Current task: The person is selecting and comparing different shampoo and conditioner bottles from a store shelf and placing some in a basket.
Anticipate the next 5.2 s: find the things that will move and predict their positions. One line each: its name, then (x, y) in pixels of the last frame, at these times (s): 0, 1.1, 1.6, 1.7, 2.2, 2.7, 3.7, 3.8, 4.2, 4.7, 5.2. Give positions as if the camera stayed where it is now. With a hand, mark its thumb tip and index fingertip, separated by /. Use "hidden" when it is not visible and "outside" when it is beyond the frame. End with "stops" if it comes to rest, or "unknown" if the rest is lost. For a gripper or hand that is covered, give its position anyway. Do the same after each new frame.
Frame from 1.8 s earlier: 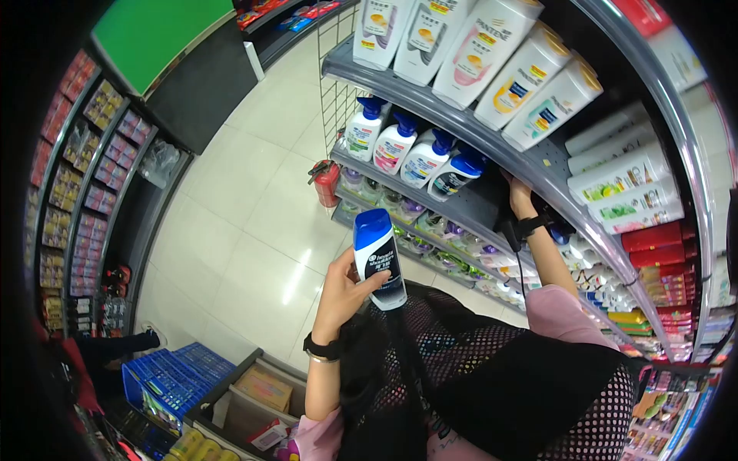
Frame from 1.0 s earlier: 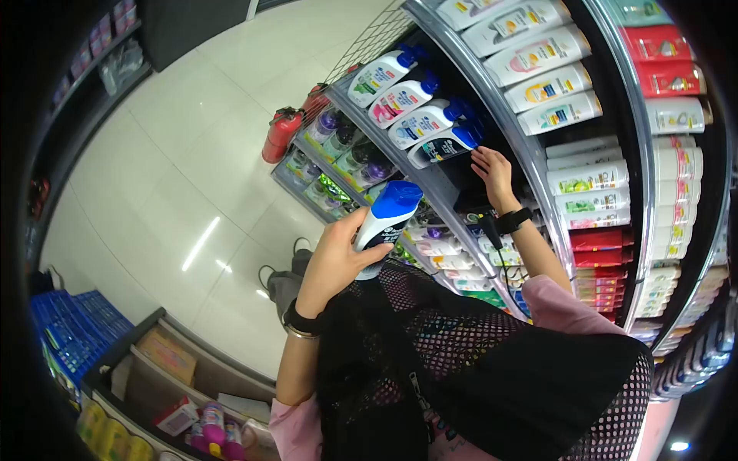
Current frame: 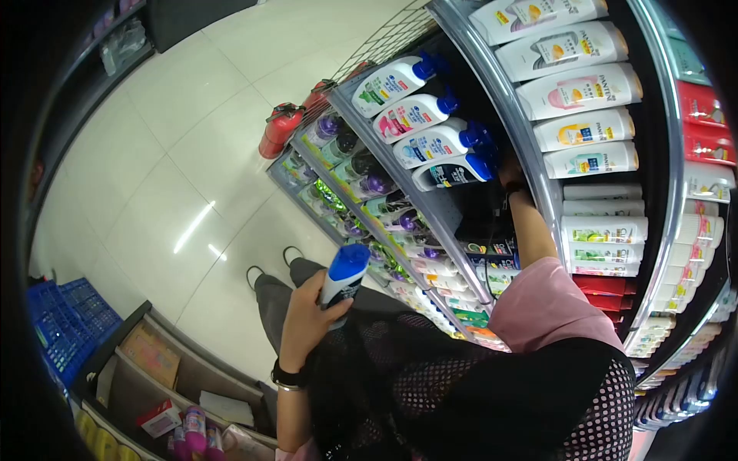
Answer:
black-label Head & Shoulders bottle with blue cap: (343, 282) (396, 285) (405, 290) (407, 292) (424, 289) (448, 265) (493, 213) (488, 207) (476, 189) stops
left hand: (351, 300)/(342, 280) (409, 301)/(402, 278) (417, 308)/(416, 281) (418, 310)/(418, 283) (433, 309)/(437, 283) (454, 285)/(458, 264) (463, 231)/(466, 223) (455, 231)/(459, 224) (442, 230)/(444, 224) (456, 225)/(455, 220) (439, 291)/(440, 292)
right hand: (504, 150)/(502, 145) (499, 156)/(504, 154) (476, 204)/(485, 192) (476, 204)/(484, 194) (476, 200)/(483, 190) (492, 267)/(491, 246) (498, 212)/(506, 209) (496, 203)/(505, 198) (480, 193)/(486, 185) (493, 201)/(492, 194) (487, 318)/(481, 314)

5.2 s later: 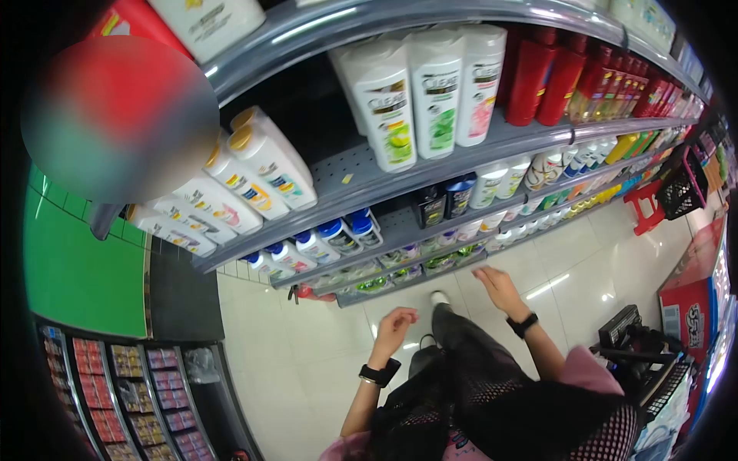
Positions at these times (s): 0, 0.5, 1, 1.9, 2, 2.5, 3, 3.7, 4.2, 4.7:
left hand: (409, 316)/(415, 312) (590, 281)/(591, 280) (654, 275)/(653, 276) (682, 213)/(682, 216) (687, 207)/(686, 209) (704, 170)/(704, 171) (702, 160)/(702, 159) (675, 184)/(672, 182) (670, 194)/(666, 189) (669, 198)/(665, 191)
right hand: (480, 274)/(478, 272) (625, 317)/(618, 317) (674, 295)/(669, 295) (698, 254)/(697, 256) (705, 248)/(703, 250) (720, 191)/(719, 191) (693, 171)/(692, 172) (671, 193)/(671, 201) (666, 198)/(667, 202) (667, 199)/(666, 202)

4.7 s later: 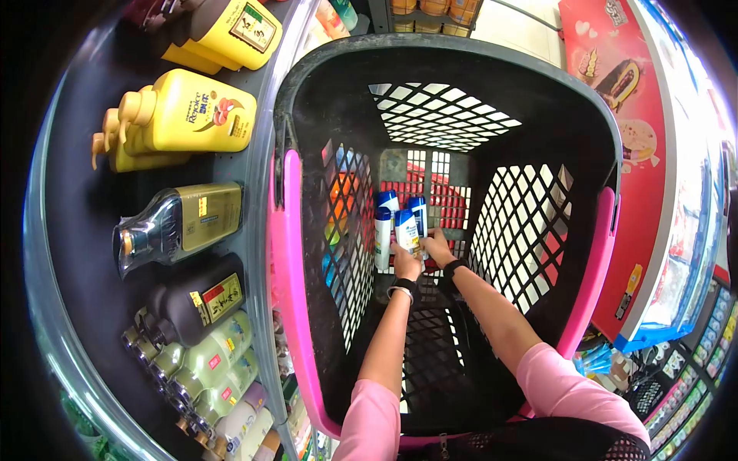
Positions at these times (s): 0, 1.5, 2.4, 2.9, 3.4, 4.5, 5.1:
dark blue Head & Shoulders men's bottle: (419, 221) outside outside outside outside outside outside
white and yellow Head & Shoulders bottle: (407, 235) outside outside outside outside outside outside
left hand: (418, 255)/(398, 244) outside outside outside outside outside outside
right hand: (419, 242)/(425, 231) outside outside outside outside outside outside

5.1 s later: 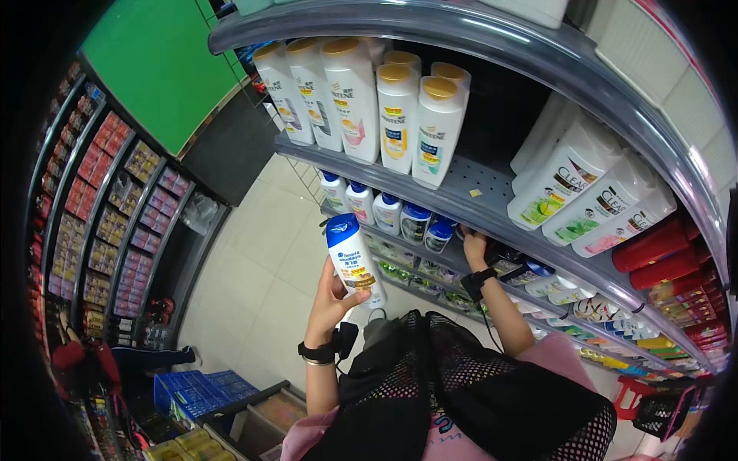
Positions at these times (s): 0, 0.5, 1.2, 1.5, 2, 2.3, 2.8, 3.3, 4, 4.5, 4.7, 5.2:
white and yellow Head & Shoulders bottle: (355, 262) (326, 256) (340, 246) (379, 249) (447, 266) (464, 245) (460, 246) (459, 246) hidden hidden hidden hidden
left hand: (372, 294)/(346, 247) (342, 288)/(319, 241) (350, 276)/(335, 234) (377, 277)/(375, 243) (433, 281)/(442, 259) (420, 274)/(432, 261) (397, 270)/(407, 264) (396, 271)/(405, 265) (498, 354)/(501, 355) (565, 426)/(563, 429) (597, 438)/(594, 441) unknown
right hand: (465, 226)/(473, 216) (459, 228)/(463, 210) (456, 224)/(459, 214) (457, 258)/(463, 250) (452, 274)/(463, 259) (468, 255)/(481, 240) (465, 254)/(476, 235) (462, 268)/(480, 251) (522, 415)/(524, 411) outside outside outside

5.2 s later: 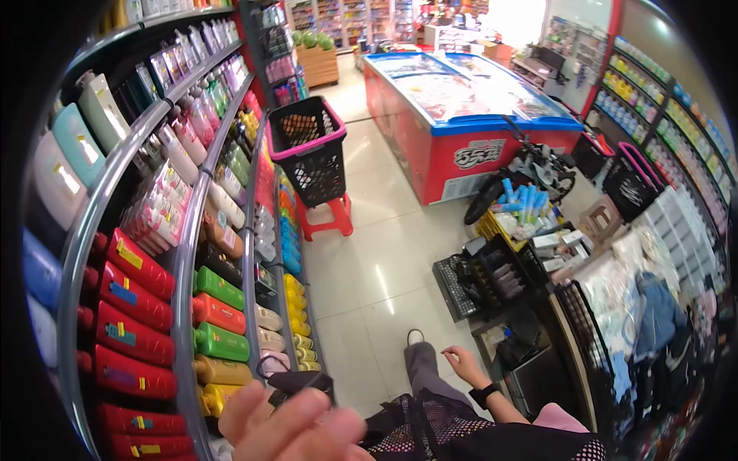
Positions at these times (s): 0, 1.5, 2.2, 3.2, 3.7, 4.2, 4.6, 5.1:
white and green Head & Shoulders bottle: hidden (288, 136) (300, 181) (300, 172) (286, 122) (283, 184) (324, 297) (388, 447)
white and pink Head & Shoulders bottle: hidden (291, 133) (300, 175) (295, 165) (280, 114) (260, 195) (296, 324) outside
left hand: (340, 459)/(322, 446) (262, 128)/(260, 128) (290, 155)/(287, 159) (292, 150)/(289, 154) (296, 154)/(290, 154) (314, 166)/(293, 183) (334, 260)/(335, 291) (379, 422)/(396, 443)
right hand: (446, 354)/(445, 352) (295, 126)/(297, 128) (297, 181)/(301, 181) (299, 170)/(297, 173) (289, 118)/(282, 122) (281, 178)/(273, 196) (327, 282)/(316, 311) (354, 455)/outside

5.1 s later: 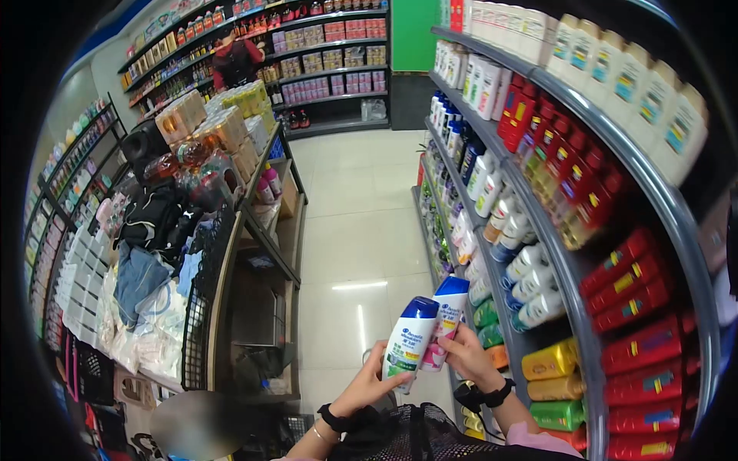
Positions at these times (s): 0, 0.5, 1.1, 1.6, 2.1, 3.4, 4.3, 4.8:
white and green Head & Shoulders bottle: (408, 343) (343, 193) (333, 130) (349, 106) (369, 103) (386, 95) stops
white and pink Head & Shoulders bottle: (444, 323) (396, 184) (380, 131) (382, 113) (378, 99) (396, 92) stops
left hand: (412, 374)/(400, 347) (341, 204)/(336, 195) (333, 134)/(332, 129) (346, 108)/(350, 104) (357, 103)/(369, 103) (383, 93)/(391, 94) stops
right hand: (440, 340)/(436, 322) (388, 186)/(391, 181) (374, 126)/(378, 127) (375, 108)/(382, 110) (370, 102)/(380, 100) (389, 37)/(388, 37) stops

